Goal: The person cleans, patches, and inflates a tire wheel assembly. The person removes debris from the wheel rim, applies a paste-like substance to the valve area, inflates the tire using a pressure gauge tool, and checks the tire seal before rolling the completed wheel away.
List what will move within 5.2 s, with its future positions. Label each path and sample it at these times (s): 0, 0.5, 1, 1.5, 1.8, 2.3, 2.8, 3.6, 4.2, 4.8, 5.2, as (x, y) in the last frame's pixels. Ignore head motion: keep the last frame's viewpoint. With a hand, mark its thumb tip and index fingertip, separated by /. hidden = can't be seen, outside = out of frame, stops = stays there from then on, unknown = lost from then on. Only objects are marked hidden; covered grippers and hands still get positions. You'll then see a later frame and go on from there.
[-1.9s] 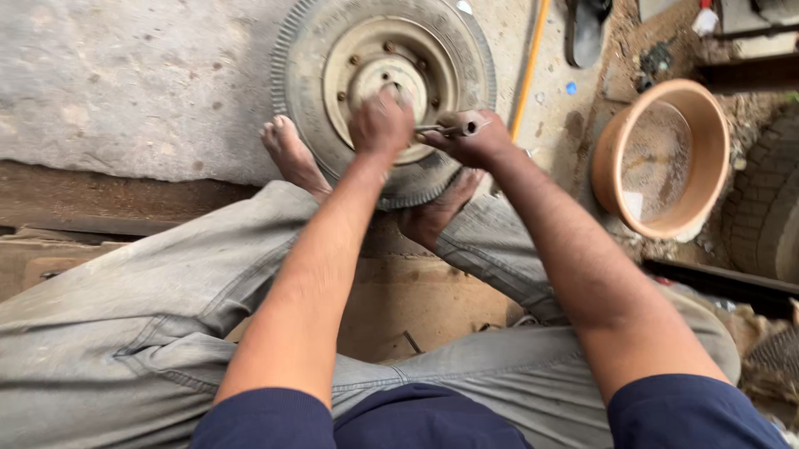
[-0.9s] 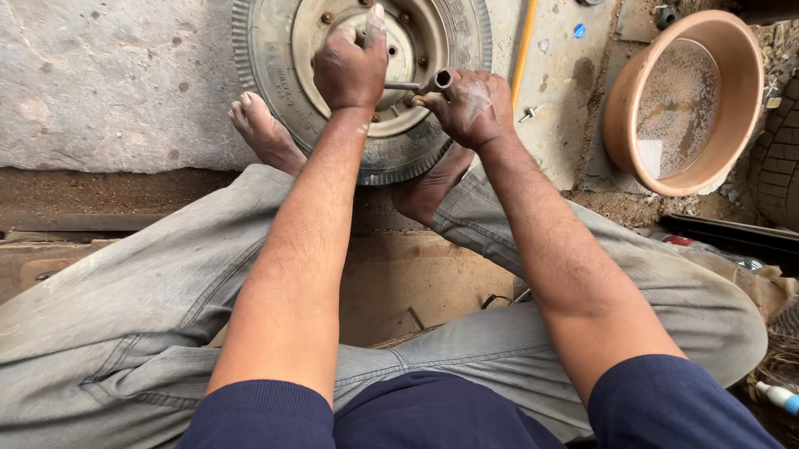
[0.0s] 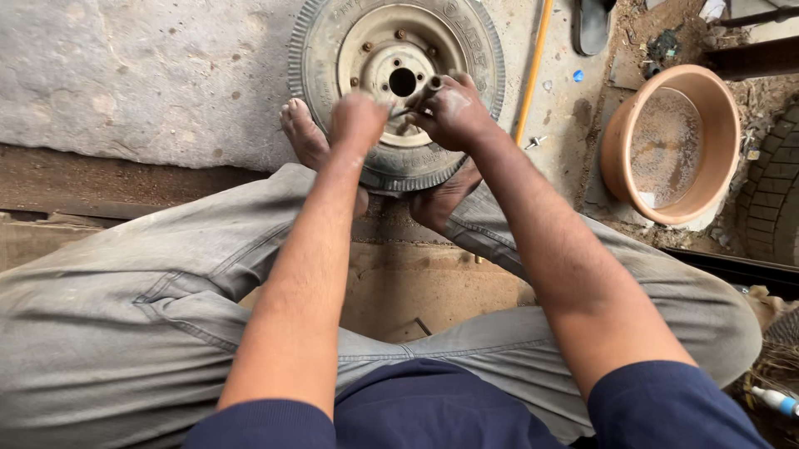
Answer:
small tire on cream steel rim: (397, 80) (397, 80) (397, 80) (397, 80) (397, 80) (397, 80) (388, 80) (392, 99) (452, 117) (419, 85) (423, 82)
metal cross lug wrench: (413, 104) (415, 100) (400, 114) (401, 125) (439, 145) (526, 146) (582, 146) (541, 193) (556, 193) stops
left hand: (394, 102)/(372, 110) (382, 114)/(377, 124) (361, 98)/(345, 103) (377, 105)/(361, 121) (383, 58)/(364, 58) (485, 51)/(457, 47) (353, 98)/(282, 63) (355, 119)/(272, 73) (410, 123)/(358, 62) (371, 76)/outside (392, 135)/(381, 133)
right hand: (407, 119)/(409, 111) (408, 122)/(405, 109) (393, 132)/(411, 107) (389, 127)/(401, 115) (434, 91)/(446, 79) (568, 134)/(586, 124) (566, 131)/(575, 130) (522, 157)/(545, 160) (539, 150)/(545, 143) (513, 144)/(523, 140) (521, 90)/(531, 86)

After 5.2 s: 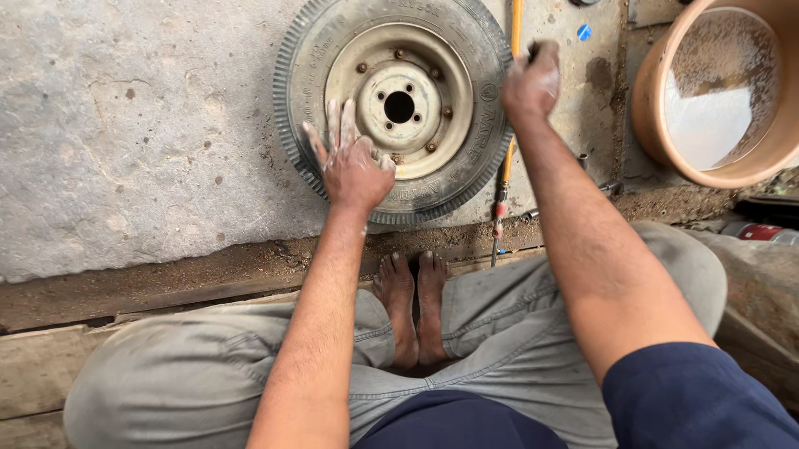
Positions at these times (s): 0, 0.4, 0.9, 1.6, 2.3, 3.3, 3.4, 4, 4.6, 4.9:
small tire on cream steel rim: (396, 104) (394, 103) (394, 103) (394, 103) (391, 126) (388, 134) stops
yellow air hose with inflator nozzle: (507, 172) (502, 176) (501, 190) (504, 154) (575, 30) (472, 34) (466, 40) (431, 40) (436, 51) (440, 49)
left hand: (382, 164)/(370, 164) (401, 164)/(377, 159) (393, 173)/(372, 167) (363, 134)/(331, 96) (349, 143)/(266, 132) (371, 156)/(375, 175) (371, 157)/(376, 178) (398, 254)/(381, 159) (401, 264)/(393, 162) (404, 259)/(394, 162)
right hand: (522, 61)/(534, 52) (511, 45)/(519, 42) (506, 57)/(514, 56) (497, 163)/(510, 164) outside/(565, 21) outside/(454, 29) outside/(446, 30) outside/(420, 30) (461, 0)/(434, 36) (467, 3)/(438, 39)

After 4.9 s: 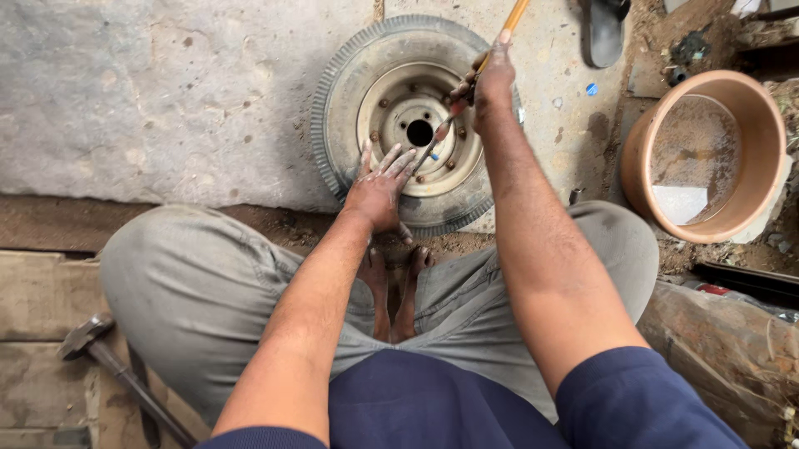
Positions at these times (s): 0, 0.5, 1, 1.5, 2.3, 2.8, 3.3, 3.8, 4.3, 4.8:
yellow air hose with inflator nozzle: (484, 62) (486, 59) (483, 60) (473, 55) (470, 50) (477, 52) (491, 62) stops
right hand: (508, 35)/(477, 60) (508, 33)/(479, 62) (502, 27)/(477, 54) (491, 23)/(468, 53) (480, 16)/(462, 48) (495, 23)/(471, 54) (516, 32)/(486, 59) stops

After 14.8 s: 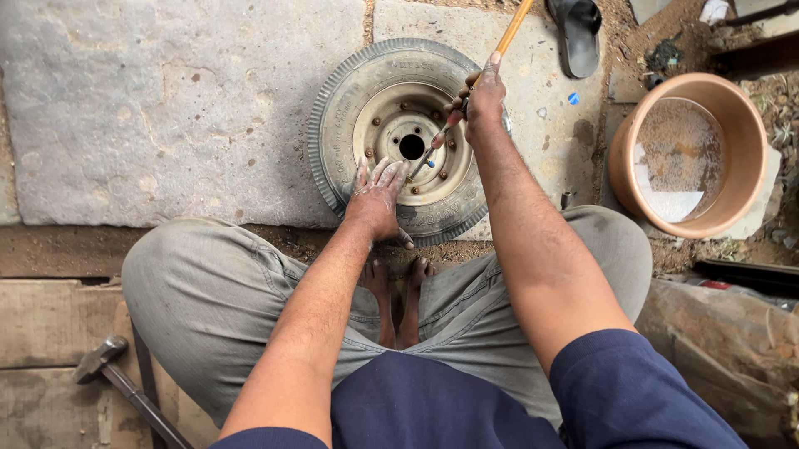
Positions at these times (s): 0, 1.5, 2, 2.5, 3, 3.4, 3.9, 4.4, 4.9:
yellow air hose with inflator nozzle: (477, 77) (485, 111) stops
dial tire pressure gauge: hidden hidden hidden hidden (402, 94) (375, 94) (385, 94) stops
left hand: (409, 247)/(405, 161) (431, 109)/(433, 126) (385, 94)/(388, 113) (391, 117)/(398, 113) (402, 170)/(396, 163) (395, 160)/(385, 165) (388, 171)/(384, 160) (407, 202)/(397, 184) (410, 206)/(401, 181)

